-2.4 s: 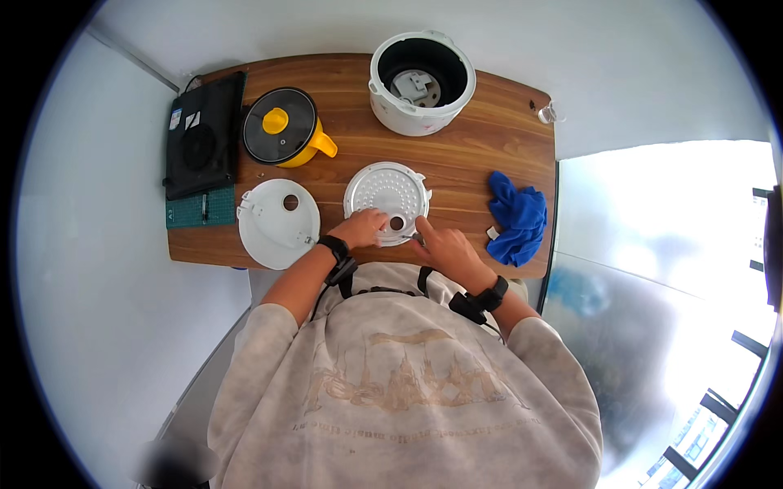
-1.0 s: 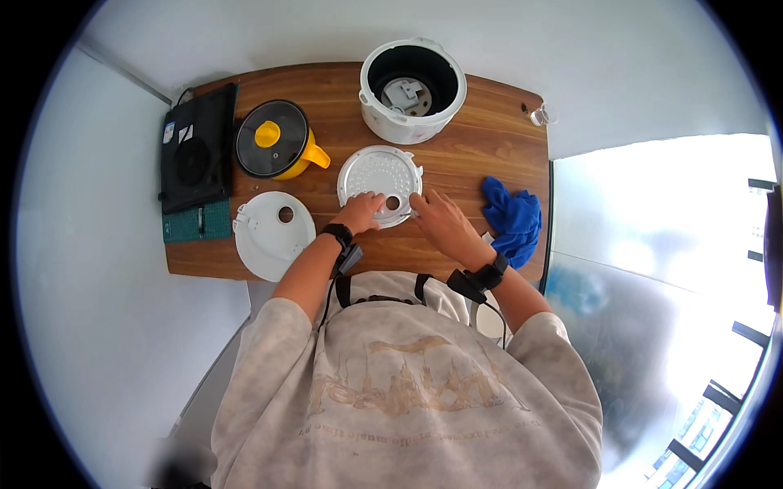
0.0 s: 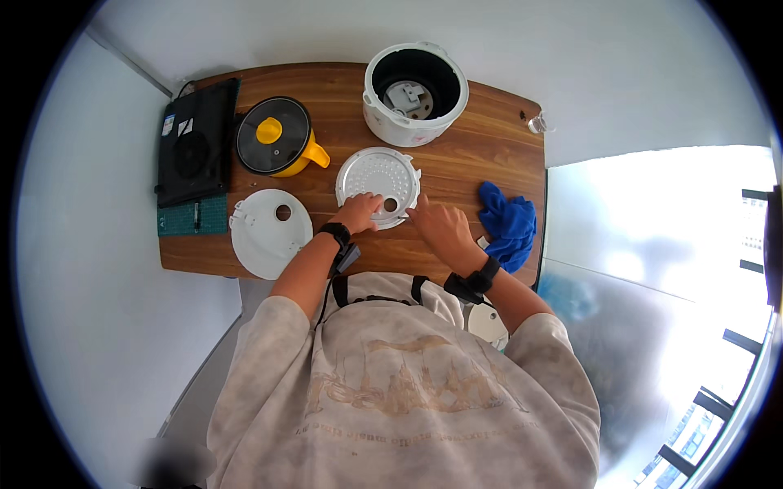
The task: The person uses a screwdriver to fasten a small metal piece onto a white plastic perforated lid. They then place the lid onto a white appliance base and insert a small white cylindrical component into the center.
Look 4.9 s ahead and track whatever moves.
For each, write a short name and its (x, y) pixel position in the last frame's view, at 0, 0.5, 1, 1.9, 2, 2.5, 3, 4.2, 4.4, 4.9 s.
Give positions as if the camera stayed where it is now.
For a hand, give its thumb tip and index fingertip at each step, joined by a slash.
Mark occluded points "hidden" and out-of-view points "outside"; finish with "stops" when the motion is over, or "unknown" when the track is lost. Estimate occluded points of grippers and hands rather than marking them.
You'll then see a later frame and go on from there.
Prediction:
gray-handled screwdriver: (407, 215) (408, 216) (410, 214) (408, 216) (408, 216) (405, 216) (411, 216) (410, 218) (417, 222) (448, 233)
left hand: (375, 230)/(375, 210) (375, 230)/(375, 210) (375, 230)/(375, 210) (376, 230)/(376, 210) (376, 230)/(376, 210) (376, 229)/(376, 210) (377, 230)/(377, 211) (377, 230)/(376, 210) (377, 230)/(377, 211) (399, 226)/(400, 215)
right hand: (412, 218)/(421, 208) (408, 222)/(413, 206) (411, 220)/(413, 205) (414, 218)/(423, 208) (412, 218)/(418, 205) (412, 222)/(417, 208) (416, 222)/(419, 206) (421, 228)/(412, 212) (425, 232)/(420, 215) (451, 239)/(455, 224)

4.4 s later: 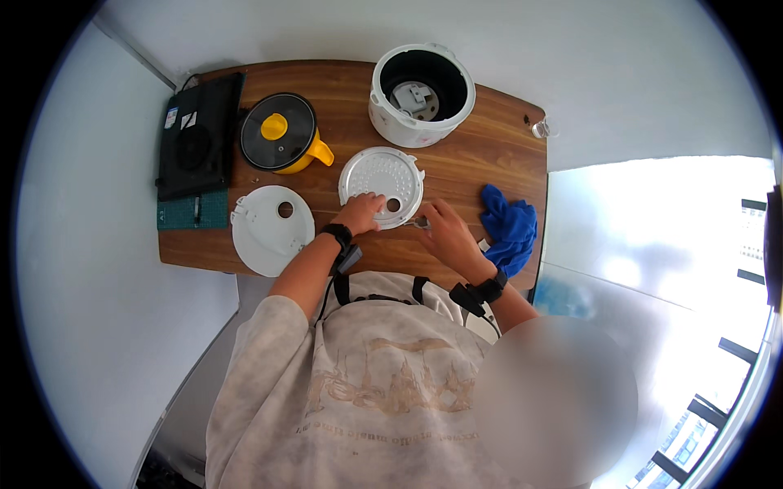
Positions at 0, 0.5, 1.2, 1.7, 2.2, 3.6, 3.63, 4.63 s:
gray-handled screwdriver: (418, 222) (449, 234) (451, 235) (417, 217) (411, 215) (427, 220) stops
left hand: (377, 229)/(377, 210) (399, 226)/(400, 215) (399, 218)/(396, 215) (401, 216)/(397, 215) (398, 217)/(397, 215) (389, 219)/(390, 217) stops
right hand: (426, 233)/(421, 216) (451, 240)/(456, 225) (454, 241)/(458, 226) (424, 235)/(415, 213) (415, 237)/(404, 214) (435, 222)/(440, 212) stops

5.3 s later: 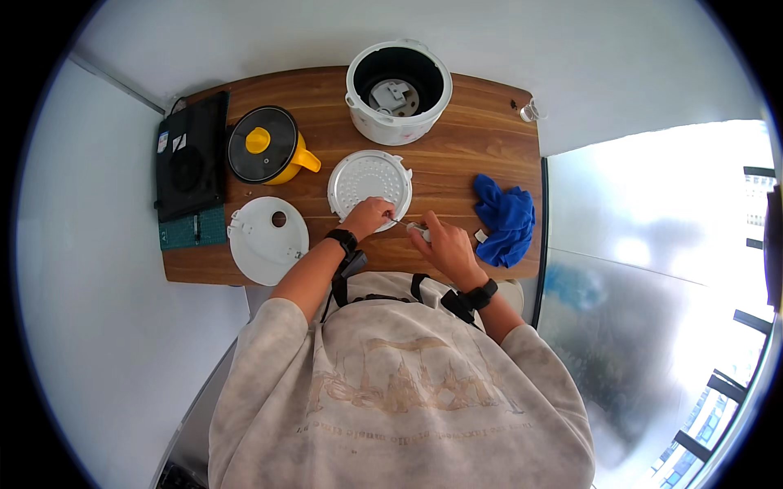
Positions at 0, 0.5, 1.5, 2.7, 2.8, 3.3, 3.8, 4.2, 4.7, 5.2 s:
gray-handled screwdriver: (412, 226) (411, 226) (423, 219) (414, 220) (413, 220) (392, 214) (408, 224) (410, 225) (409, 231) (404, 240)
left hand: (387, 220)/(391, 217) (387, 219)/(391, 216) (388, 224)/(390, 214) (342, 225)/(341, 220) (338, 227)/(338, 222) (335, 238)/(332, 236) (342, 226)/(340, 221) (345, 225)/(345, 221) (355, 227)/(356, 223) (356, 224)/(359, 221)
right hand: (412, 236)/(424, 225) (413, 241)/(420, 224) (427, 227)/(438, 213) (416, 225)/(428, 214) (414, 226)/(424, 213) (400, 223)/(409, 210) (415, 231)/(422, 219) (417, 234)/(426, 222) (414, 242)/(425, 229) (410, 250)/(421, 239)

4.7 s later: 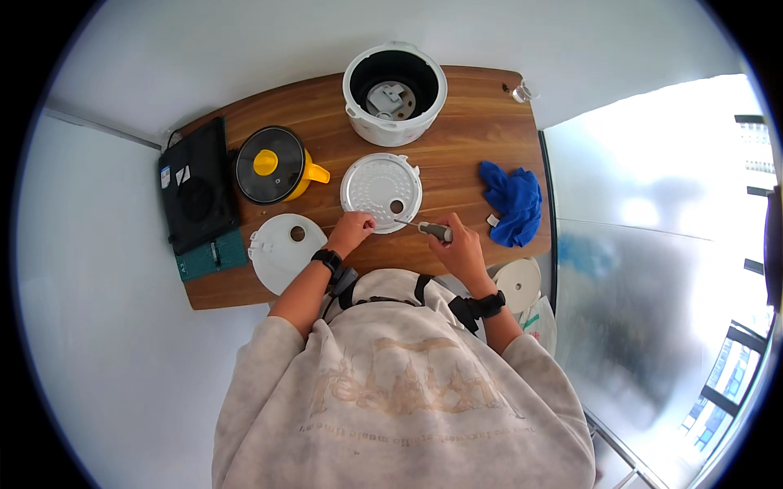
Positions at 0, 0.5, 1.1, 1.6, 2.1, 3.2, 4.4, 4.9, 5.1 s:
gray-handled screwdriver: (425, 227) (421, 237) (419, 249) (412, 240) (445, 215) (409, 223) (417, 225) stops
left hand: (370, 229)/(371, 226) (371, 226)/(373, 223) (372, 226)/(373, 222) (355, 211)/(353, 209) (356, 208)/(352, 206) (359, 199)/(356, 196) (353, 234)/(355, 230) stops
right hand: (431, 237)/(440, 224) (429, 246)/(438, 233) (426, 260)/(436, 249) (419, 250)/(429, 240) (443, 225)/(450, 227) (409, 235)/(407, 226) (410, 245)/(410, 234) stops

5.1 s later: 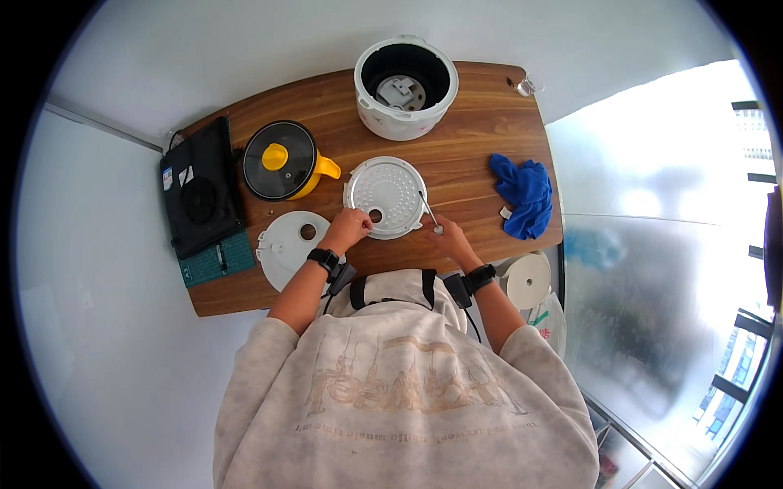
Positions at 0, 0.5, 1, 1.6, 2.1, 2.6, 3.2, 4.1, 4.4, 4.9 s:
gray-handled screwdriver: (432, 215) (430, 214) (429, 216) (422, 217) (426, 236) (423, 240) stops
left hand: (366, 230)/(368, 227) (365, 230)/(368, 226) (363, 227)/(366, 222) (368, 227)/(371, 223) (377, 224)/(382, 221) (383, 229)/(382, 221) stops
right hand: (426, 234)/(424, 224) (425, 234)/(423, 223) (425, 236)/(423, 224) (425, 238)/(427, 226) (437, 251)/(437, 234) (435, 255)/(434, 235) stops

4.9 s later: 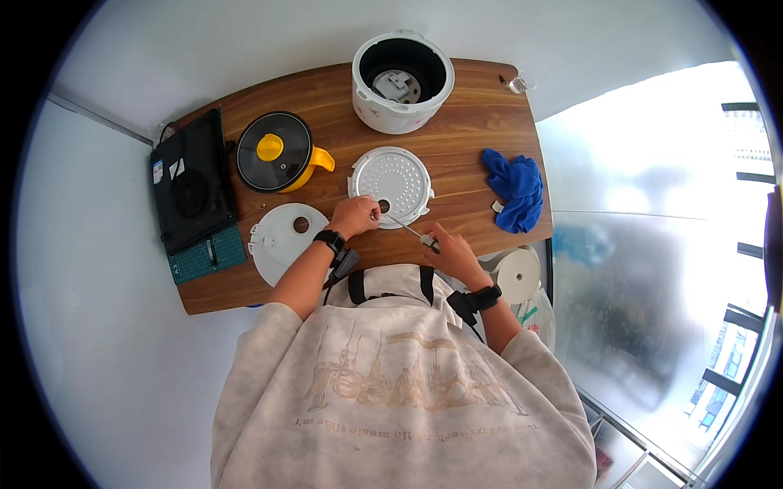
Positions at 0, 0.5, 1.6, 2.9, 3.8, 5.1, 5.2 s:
gray-handled screwdriver: (416, 235) (413, 235) (405, 227) (409, 229) (409, 225) (406, 219) (406, 219)
right hand: (428, 250)/(428, 232) (427, 249)/(427, 233) (416, 239)/(415, 224) (422, 243)/(416, 226) (418, 230)/(419, 213) stops

